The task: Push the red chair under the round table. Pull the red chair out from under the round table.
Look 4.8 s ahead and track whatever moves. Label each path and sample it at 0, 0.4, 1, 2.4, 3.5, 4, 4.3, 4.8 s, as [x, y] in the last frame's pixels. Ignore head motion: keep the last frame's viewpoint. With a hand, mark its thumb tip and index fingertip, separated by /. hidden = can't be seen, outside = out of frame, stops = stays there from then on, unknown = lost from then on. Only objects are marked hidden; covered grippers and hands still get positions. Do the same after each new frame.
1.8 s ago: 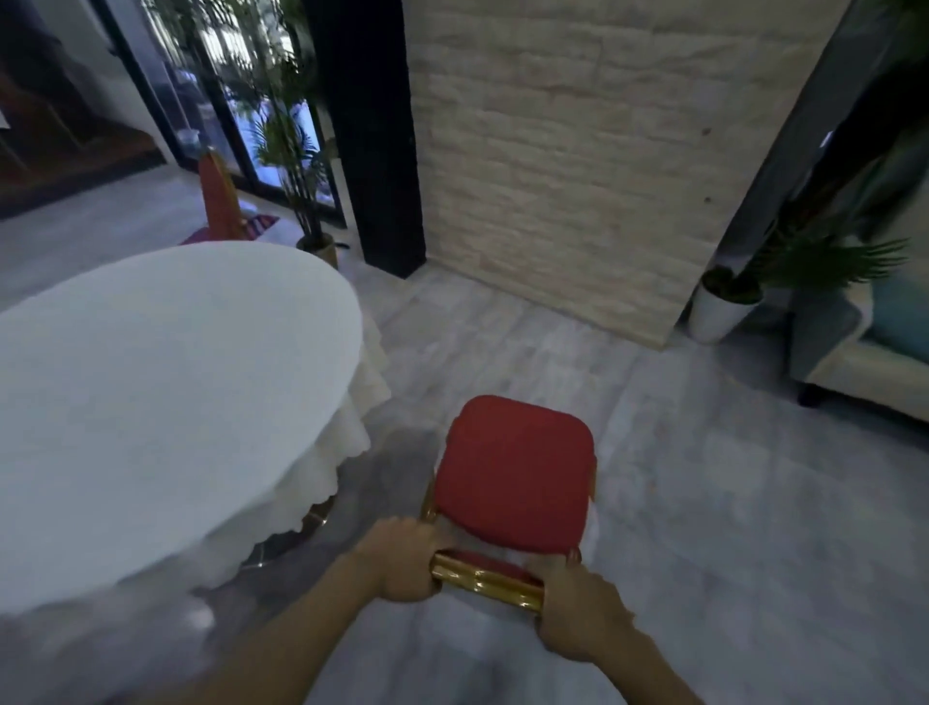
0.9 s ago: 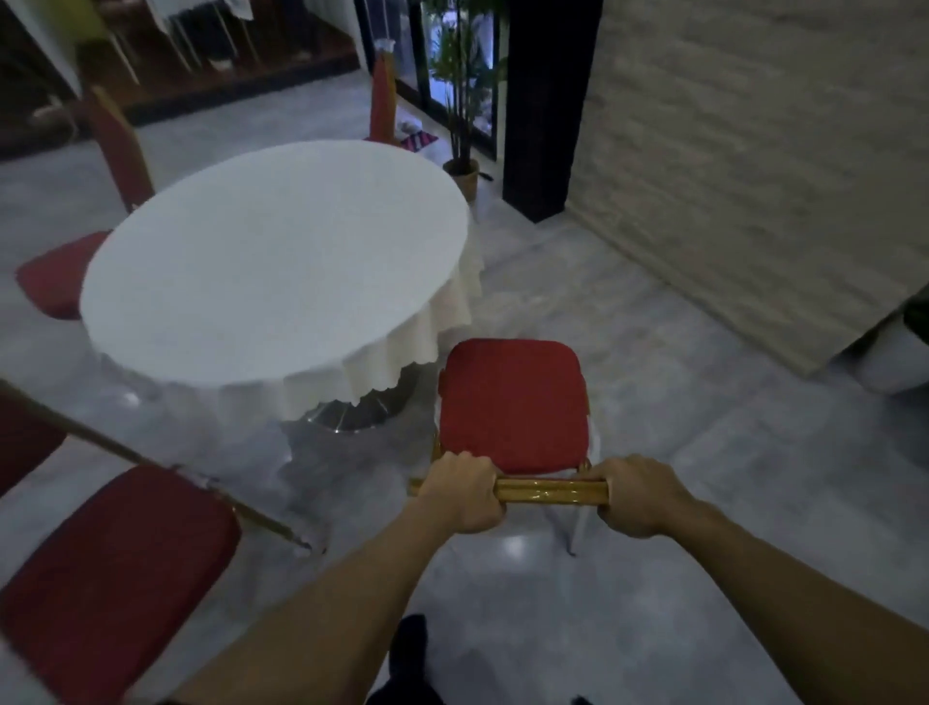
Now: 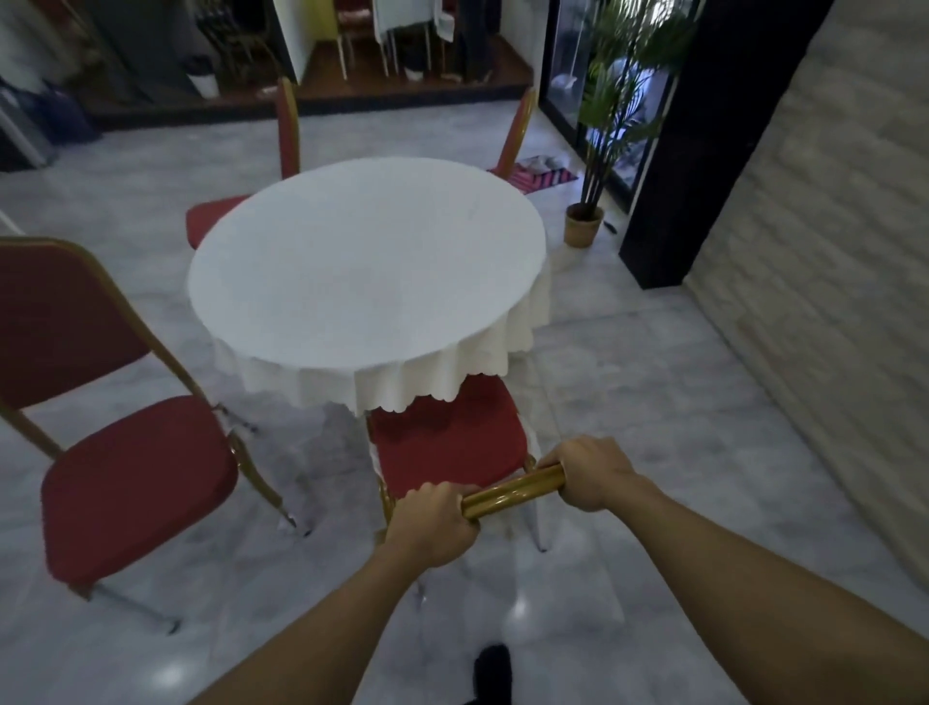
red chair with gold frame: [453, 454] [465, 409] [511, 391] stops
red chair with gold frame: [512, 141] [512, 141] [512, 141] [512, 141] [491, 117] [491, 122] [480, 118] [472, 119]
left hand: [472, 521]/[488, 506] [475, 441]/[488, 430] [577, 329]/[544, 341] [598, 48]/[557, 62] [534, 114]/[517, 122] [532, 117]/[514, 121] [524, 110]/[506, 116] [513, 100]/[498, 109]
right hand: [565, 480]/[532, 477] [552, 406]/[521, 404] [633, 309]/[637, 315] [612, 58]/[609, 59] [541, 103]/[518, 104] [528, 99]/[517, 108] [516, 92]/[506, 103] [488, 86]/[490, 95]

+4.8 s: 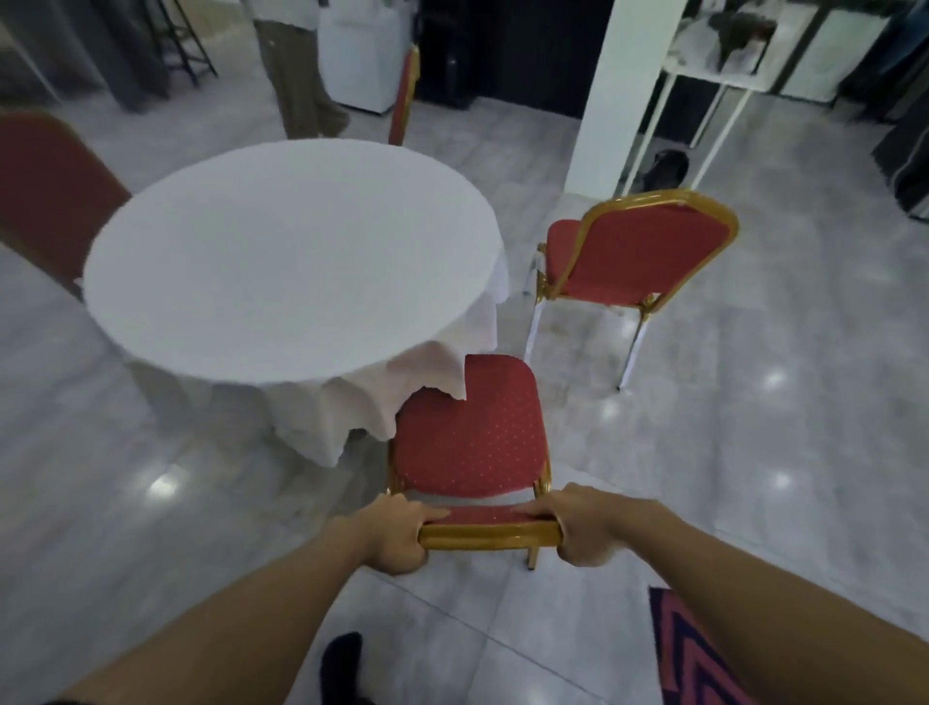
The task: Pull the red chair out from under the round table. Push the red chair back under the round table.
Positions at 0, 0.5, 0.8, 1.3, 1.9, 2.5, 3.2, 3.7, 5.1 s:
red chair with gold frame: [472, 448] [444, 508] [415, 492] [378, 457] [466, 406] stops
red chair with gold frame: [617, 265] [617, 265] [617, 265] [617, 265] [617, 265] [617, 265] [616, 246] [616, 253] [576, 271]
left hand: [429, 554]/[451, 514] [464, 679]/[466, 630] [416, 636]/[427, 578] [288, 537]/[340, 506] [424, 267]/[400, 267] [673, 146]/[632, 150] [685, 189]/[656, 173] [656, 208]/[656, 214] [716, 199]/[700, 207]
right hand: [560, 543]/[508, 518] [578, 573]/[526, 580] [537, 540]/[479, 544] [433, 471]/[389, 472] [443, 275]/[464, 278] [673, 146]/[671, 165] [687, 198]/[684, 176] [686, 215]/[660, 215] [708, 176]/[705, 190]

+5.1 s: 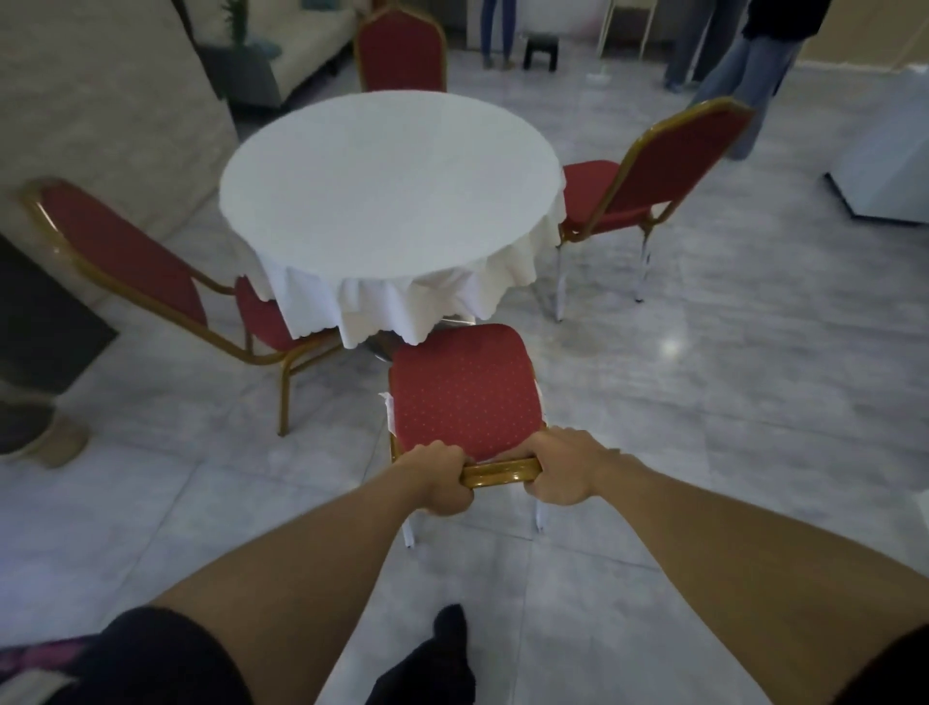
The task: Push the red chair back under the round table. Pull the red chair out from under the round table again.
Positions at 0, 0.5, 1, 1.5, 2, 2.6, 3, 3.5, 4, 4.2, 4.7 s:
red chair with gold frame: [464, 407] [478, 359] [499, 356] [540, 319] stops
red chair with gold frame: [639, 182] [639, 182] [639, 182] [639, 182] [639, 182] [639, 182] [639, 182] [646, 149] [641, 149] [640, 150] [653, 171]
left hand: [466, 492]/[471, 483] [519, 365]/[529, 360] [583, 344]/[567, 331] [671, 172]/[636, 168] [734, 120]/[692, 121] [745, 80]/[706, 79] [740, 103]/[701, 100] [697, 126]/[666, 113] [686, 123]/[685, 131] [702, 123]/[696, 130] [755, 115]/[740, 127]
right hand: [530, 477]/[481, 468] [577, 343]/[531, 347] [620, 327]/[584, 325] [671, 179]/[673, 164] [759, 123]/[763, 107] [771, 81]/[769, 65] [758, 95]/[749, 72] [727, 124]/[699, 105] [720, 116]/[697, 125] [728, 111]/[711, 120] [736, 92]/[729, 106]

